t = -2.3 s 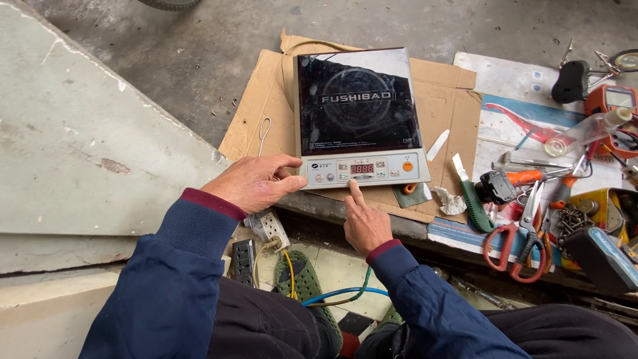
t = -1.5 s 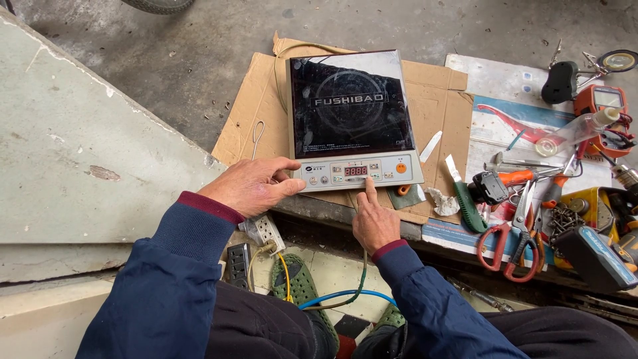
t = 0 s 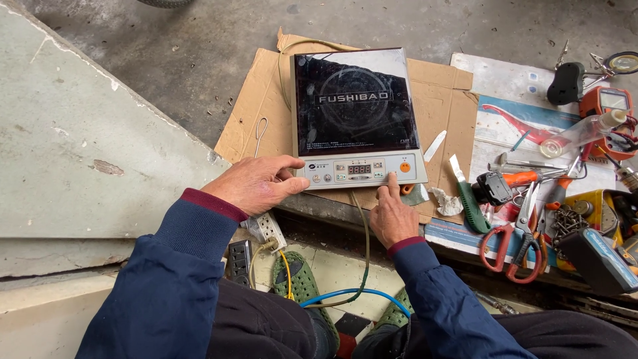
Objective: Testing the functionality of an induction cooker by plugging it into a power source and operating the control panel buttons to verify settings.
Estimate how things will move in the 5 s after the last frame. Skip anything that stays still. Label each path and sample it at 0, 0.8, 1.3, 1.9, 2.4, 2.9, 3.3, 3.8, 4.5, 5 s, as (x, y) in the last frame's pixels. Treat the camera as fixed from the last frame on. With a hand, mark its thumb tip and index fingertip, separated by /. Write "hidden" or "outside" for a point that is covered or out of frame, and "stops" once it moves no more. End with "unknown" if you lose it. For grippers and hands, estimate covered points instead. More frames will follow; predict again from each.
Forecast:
right hand: (378, 212)/(378, 203) (369, 216)/(370, 207) (365, 221)/(368, 211) stops

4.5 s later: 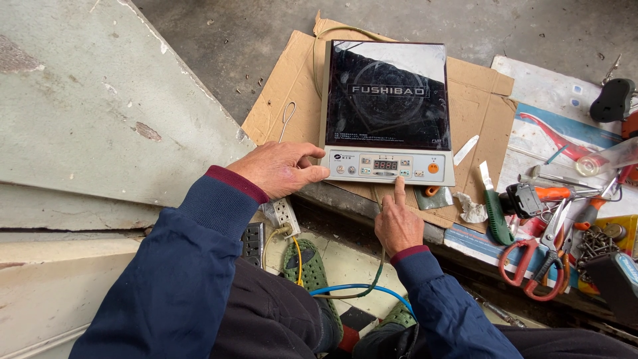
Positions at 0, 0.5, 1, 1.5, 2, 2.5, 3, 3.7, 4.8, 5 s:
left hand: (330, 172)/(323, 157) (330, 173)/(323, 157) (330, 172)/(323, 157) (330, 172)/(322, 157) (329, 172)/(322, 157) (329, 172)/(322, 157) (332, 172)/(325, 158) (383, 158)/(371, 140) (350, 167)/(344, 156) (341, 172)/(334, 154)
right hand: (383, 217)/(388, 212) (383, 217)/(387, 212) (382, 217)/(387, 211) (382, 217)/(386, 212) (382, 217)/(387, 212) (382, 217)/(386, 212) (381, 217)/(385, 209) (447, 205)/(446, 200) (432, 180)/(429, 166) (421, 181)/(417, 162)

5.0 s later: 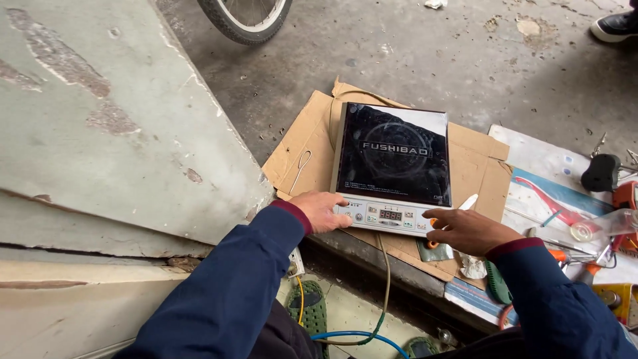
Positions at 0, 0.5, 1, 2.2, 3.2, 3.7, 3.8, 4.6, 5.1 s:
left hand: (352, 221)/(346, 203) (349, 208)/(345, 199) (413, 247)/(405, 222) (374, 228)/(371, 211) (349, 223)/(345, 210) (342, 222)/(337, 206) (341, 222)/(336, 206) (336, 221)/(330, 206) (333, 220)/(328, 205)
right hand: (424, 235)/(420, 216) (439, 228)/(435, 212) (447, 233)/(442, 221) (456, 217)/(452, 221) (474, 243)/(474, 238) stops

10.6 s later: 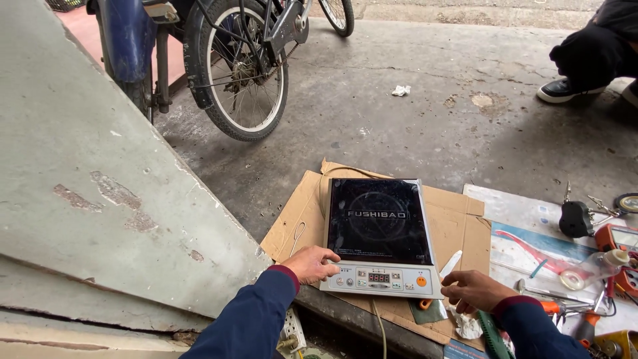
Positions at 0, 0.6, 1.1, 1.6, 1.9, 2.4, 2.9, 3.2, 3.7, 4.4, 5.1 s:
left hand: (339, 269)/(338, 262) (320, 286)/(319, 276) (310, 287)/(311, 273) (327, 282)/(327, 272) (328, 283)/(327, 273) (328, 282)/(326, 273) (325, 260)/(324, 245) (290, 211)/(318, 239) (283, 210)/(317, 242) (284, 180)/(335, 184) (355, 207)/(378, 214)
right hand: (443, 289)/(442, 289) (440, 290)/(439, 290) (435, 290)/(436, 283) (447, 291)/(453, 280) (445, 290)/(447, 283) (448, 290)/(449, 286) (446, 289)/(444, 286) (448, 290)/(446, 288) (449, 290)/(448, 288) (455, 293)/(455, 288) (408, 228)/(403, 223)

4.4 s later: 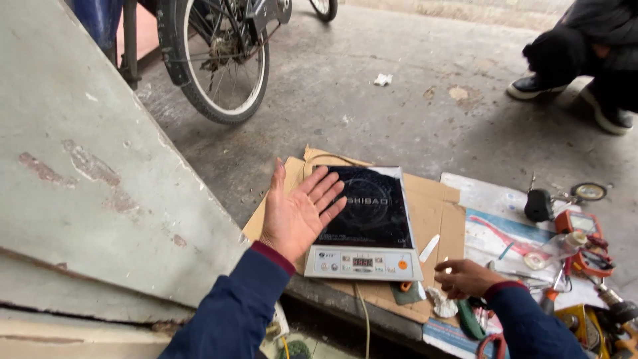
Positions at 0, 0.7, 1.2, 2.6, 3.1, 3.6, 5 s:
left hand: (278, 162)/(328, 169) (350, 191)/(371, 199) (366, 209)/(369, 210) (353, 222)/(359, 211) (356, 224)/(355, 209) (338, 208)/(354, 214) (324, 269)/(320, 266)
right hand: (436, 275)/(435, 271) (401, 212)/(396, 207) (383, 228)/(378, 210) (406, 273)/(408, 264) (403, 269)/(403, 259) (403, 269)/(404, 260) (458, 270)/(437, 259)

